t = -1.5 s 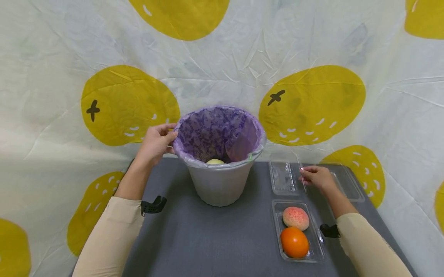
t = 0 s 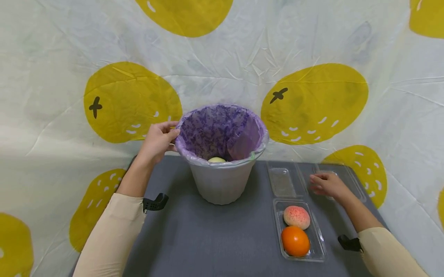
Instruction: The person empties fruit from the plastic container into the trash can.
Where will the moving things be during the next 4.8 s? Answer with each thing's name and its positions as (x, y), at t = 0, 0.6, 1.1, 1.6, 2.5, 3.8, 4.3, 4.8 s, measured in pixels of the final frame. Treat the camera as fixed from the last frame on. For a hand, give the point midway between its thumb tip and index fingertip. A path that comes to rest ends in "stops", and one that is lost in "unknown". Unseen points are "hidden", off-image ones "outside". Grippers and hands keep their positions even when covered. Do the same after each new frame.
clear plastic container: (298, 229) (298, 229) (298, 229) (299, 228) (298, 228) (301, 220) (304, 204) (307, 187)
pink peach: (296, 217) (296, 217) (296, 217) (296, 217) (293, 216) (295, 206) (298, 190) (301, 172)
orange fruit: (295, 241) (295, 241) (295, 241) (295, 241) (294, 241) (306, 232) (308, 217) (311, 197)
right hand: (317, 178) (321, 199) (319, 218) (317, 223) (314, 225) (317, 216) (322, 200) (325, 183)

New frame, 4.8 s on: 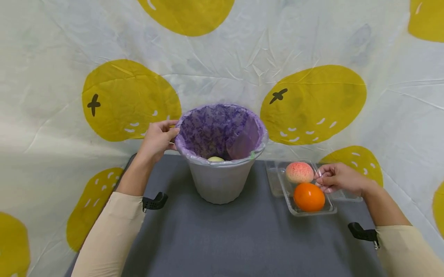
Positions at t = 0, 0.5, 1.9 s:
clear plastic container: (305, 187) (308, 163) (272, 108)
pink peach: (299, 172) (305, 149) (271, 93)
orange fruit: (309, 197) (310, 173) (274, 117)
right hand: (323, 183) (327, 161) (295, 105)

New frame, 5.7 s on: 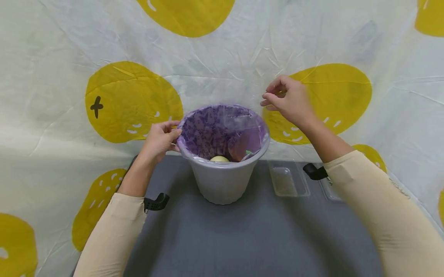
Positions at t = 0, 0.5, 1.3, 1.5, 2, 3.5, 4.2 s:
clear plastic container: (243, 104) (272, 95) (309, 134) (305, 155) (303, 185) (300, 231) (301, 232)
right hand: (269, 94) (296, 94) (332, 140) (330, 159) (324, 190) (320, 228) (322, 228)

